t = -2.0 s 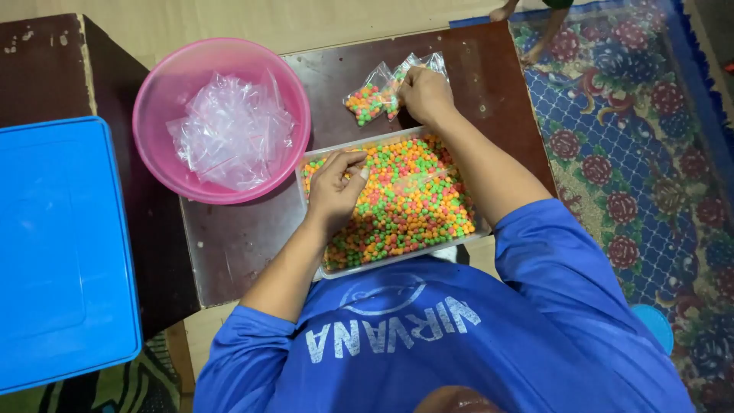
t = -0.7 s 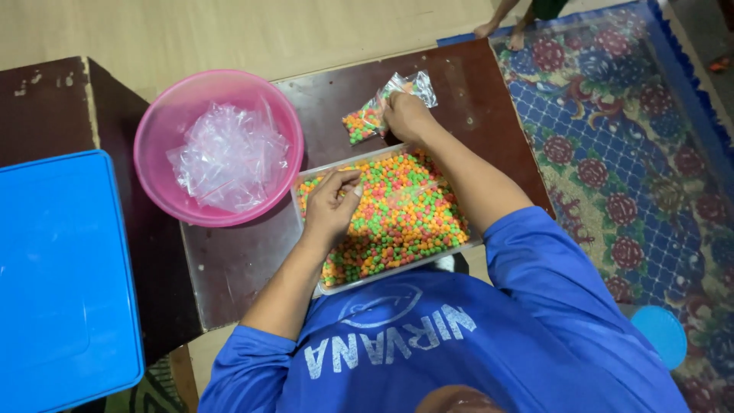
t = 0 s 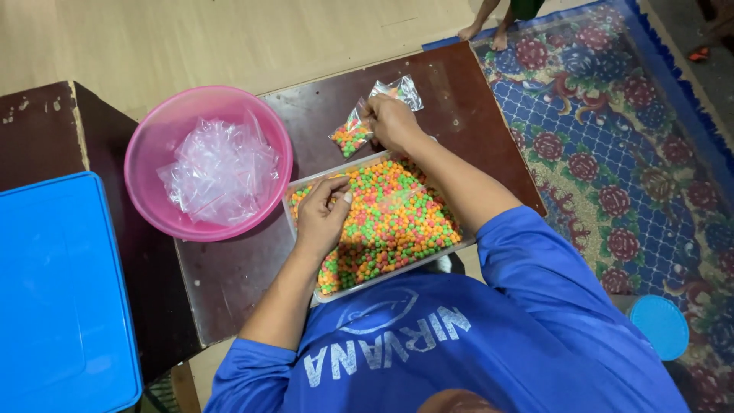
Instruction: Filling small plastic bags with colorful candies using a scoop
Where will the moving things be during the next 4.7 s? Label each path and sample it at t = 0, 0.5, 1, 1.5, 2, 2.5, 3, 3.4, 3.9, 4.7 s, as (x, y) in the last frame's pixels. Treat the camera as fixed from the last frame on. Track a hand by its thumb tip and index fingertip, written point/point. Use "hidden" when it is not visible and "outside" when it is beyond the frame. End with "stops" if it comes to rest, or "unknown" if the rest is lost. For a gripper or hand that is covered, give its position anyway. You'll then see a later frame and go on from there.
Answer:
clear plastic scoop: (398, 201) (398, 201) (398, 201) (398, 201) (391, 197) (390, 180) (418, 153) (369, 153) (367, 185) (376, 151)
small clear zip bag: hidden hidden hidden hidden hidden (207, 167) (365, 174) (373, 200) (366, 213) (357, 191)
left hand: (348, 196)/(348, 179) (347, 194)/(349, 180) (347, 193)/(344, 180) (306, 185)/(309, 173) (219, 182)/(211, 176) (202, 157)/(196, 140) (341, 183)/(337, 166) (353, 198)/(360, 189) (347, 210)/(360, 196) (339, 191)/(338, 189)
right hand: (369, 123)/(368, 118) (379, 111)/(371, 100) (404, 115)/(395, 106) (409, 191)/(404, 184) (410, 191)/(414, 190) (413, 184)/(412, 181) (409, 170)/(401, 161) (378, 171)/(370, 161) (375, 192)/(366, 189) (397, 174)/(393, 165)

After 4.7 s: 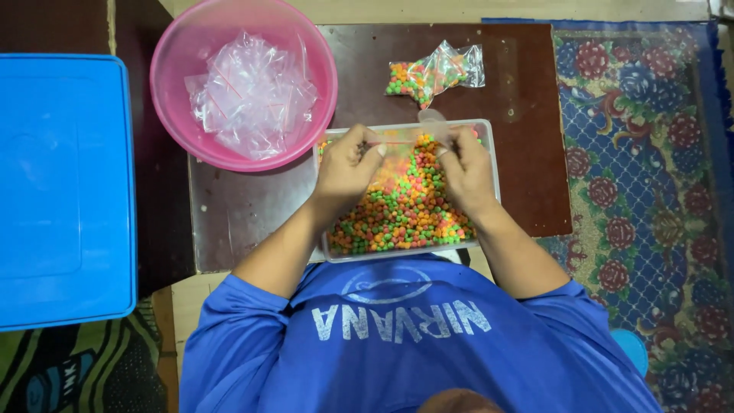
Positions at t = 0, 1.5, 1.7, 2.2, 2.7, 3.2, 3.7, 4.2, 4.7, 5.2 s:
clear plastic scoop: (432, 120) (428, 162) (418, 177) (409, 185) (398, 191) (396, 193) (406, 189) (460, 148) (445, 158) (432, 194)
small clear zip bag: (398, 158) (409, 165) (403, 170) (404, 171) (402, 176) (403, 179) (398, 172) (385, 159) (367, 147) (375, 150)
left hand: (382, 153)/(381, 151) (415, 177)/(413, 143) (404, 167)/(417, 144) (395, 158)/(413, 141) (409, 172)/(416, 152) (403, 180)/(417, 156) (399, 175)/(405, 148) (409, 174)/(384, 137) (397, 161)/(370, 127) (400, 166)/(374, 119)
right hand: (443, 152)/(441, 141) (417, 162)/(420, 166) (413, 177)/(402, 169) (406, 185)/(394, 172) (401, 194)/(393, 181) (402, 195)/(393, 181) (417, 184)/(399, 174) (444, 158)/(443, 128) (472, 157)/(466, 158) (449, 194)/(448, 195)

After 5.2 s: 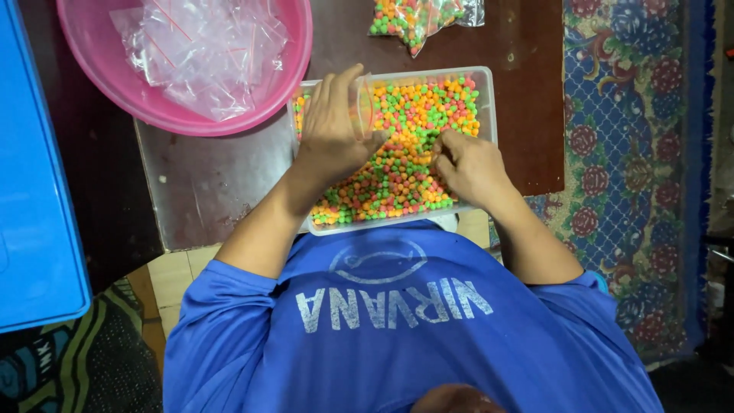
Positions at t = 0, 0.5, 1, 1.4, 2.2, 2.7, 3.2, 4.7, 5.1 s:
clear plastic scoop: (422, 155) (388, 113) (413, 143) (420, 121) (416, 135) (402, 128) (409, 112) (413, 125) (403, 127)
small clear zip bag: (361, 110) (325, 97) (341, 100) (357, 113) (373, 121) (383, 128) stops
left hand: (392, 129)/(358, 70) (363, 107)/(318, 58) (381, 120)/(340, 68) (385, 138)/(352, 89) (403, 141)/(363, 95) (406, 151)/(378, 103) (409, 144)/(373, 103) (410, 155)/(373, 110) (408, 147)/(377, 110)
right hand: (442, 156)/(441, 157) (445, 127)/(416, 110) (451, 134)/(443, 135) (451, 120)/(449, 124) (442, 133)/(440, 129) (426, 123)/(425, 120) (448, 106)/(443, 115) (439, 120)/(436, 117) (429, 124)/(430, 121)

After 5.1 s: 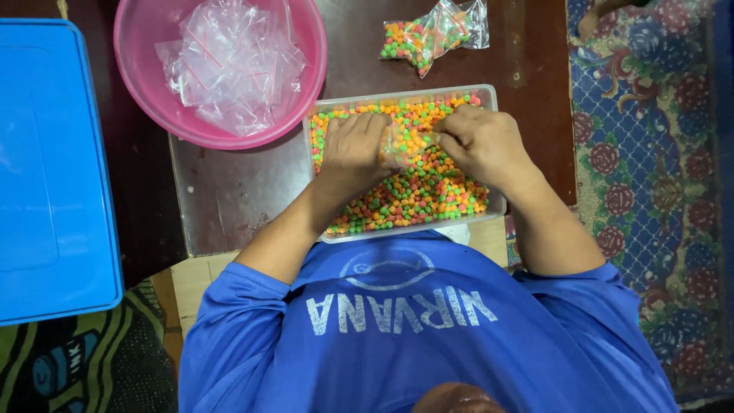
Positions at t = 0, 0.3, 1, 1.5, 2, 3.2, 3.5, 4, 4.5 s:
clear plastic scoop: (411, 140) (411, 136) (422, 144) (430, 150) (409, 144) (414, 178) stops
small clear zip bag: (391, 146) (392, 145) (373, 135) (390, 142) (393, 148) (389, 128) (390, 128) (385, 136) (392, 143)
left hand: (416, 158)/(387, 124) (418, 169)/(386, 123) (406, 154)/(375, 103) (410, 162)/(383, 118) (416, 162)/(389, 127) (394, 157)/(391, 106) (401, 163)/(393, 109) (408, 156)/(396, 116) (404, 164)/(400, 122)
right hand: (436, 137)/(437, 134) (446, 132)/(454, 144) (421, 185)/(424, 183) (454, 143)/(452, 142) (438, 133)/(443, 139) (417, 132)/(431, 82) (423, 126)/(435, 86) (412, 144)/(418, 109) (405, 154)/(407, 151)

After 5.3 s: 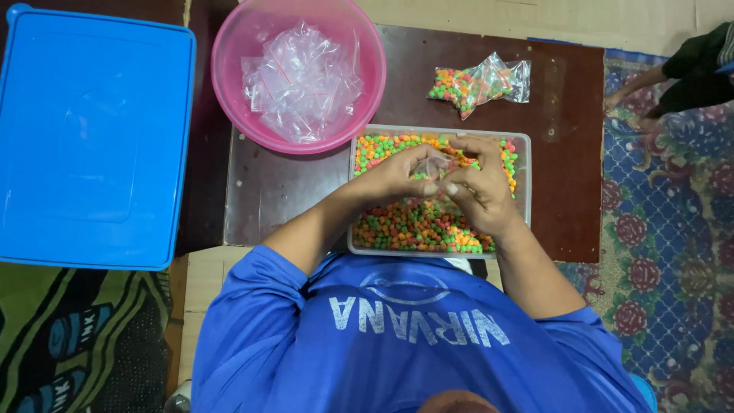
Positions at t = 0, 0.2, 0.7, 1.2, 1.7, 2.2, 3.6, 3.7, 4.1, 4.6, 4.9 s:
clear plastic scoop: (447, 206) (447, 206) (454, 198) (454, 196) (462, 174) (444, 202) (447, 208) (447, 209) (448, 196) (463, 178) (467, 170)
small clear zip bag: (430, 168) (432, 174) (420, 146) (419, 152) (421, 154) (423, 156) (421, 156) (421, 157) (421, 156) (424, 157) (427, 164)
left hand: (440, 196)/(451, 168) (444, 194)/(457, 160) (434, 174)/(428, 131) (441, 176)/(434, 139) (440, 179)/(435, 125) (444, 182)/(433, 137) (442, 183)/(434, 136) (443, 182)/(434, 135) (441, 185)/(431, 138) (439, 179)/(430, 133) (446, 190)/(431, 145)
right hand: (449, 184)/(442, 181) (458, 180)/(455, 165) (479, 211)/(484, 208) (467, 207)/(473, 204) (492, 188)/(487, 181) (458, 201)/(454, 198) (456, 211)/(463, 211) (452, 219)/(460, 216) (465, 207)/(460, 196) (481, 184)/(481, 174) (489, 177)/(486, 168)

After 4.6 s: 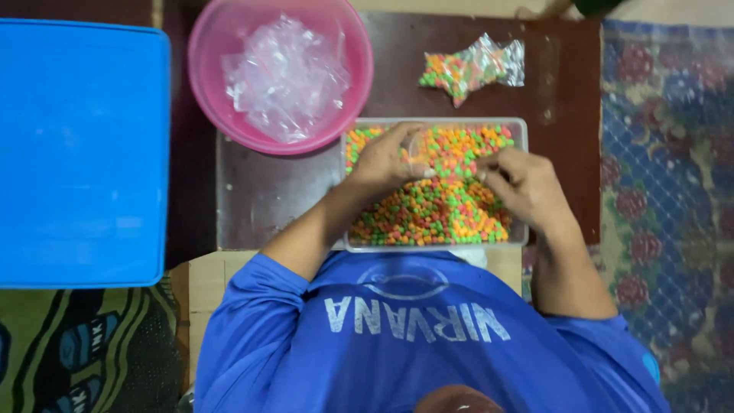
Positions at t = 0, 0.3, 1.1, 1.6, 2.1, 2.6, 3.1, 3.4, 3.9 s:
clear plastic scoop: (458, 170) (461, 162) (446, 163) (459, 158) (449, 199) stops
small clear zip bag: (417, 150) (420, 157) (428, 168) (423, 165) (411, 146) (423, 152) (430, 143) (428, 146) (463, 122)
left hand: (433, 173)/(422, 126) (441, 183)/(424, 137) (443, 177)/(429, 150) (440, 181)/(427, 143) (419, 167)/(427, 116) (427, 172)/(432, 127) (433, 168)/(434, 137) (430, 167)/(428, 142) (426, 152)/(420, 117)
right hand: (477, 175)/(476, 165) (484, 169)/(481, 160) (472, 166)/(477, 168) (484, 163)/(482, 159) (468, 197)/(467, 187) (444, 151)/(452, 149) (447, 147)/(449, 143) (442, 148)/(452, 123) (499, 111)/(499, 113)

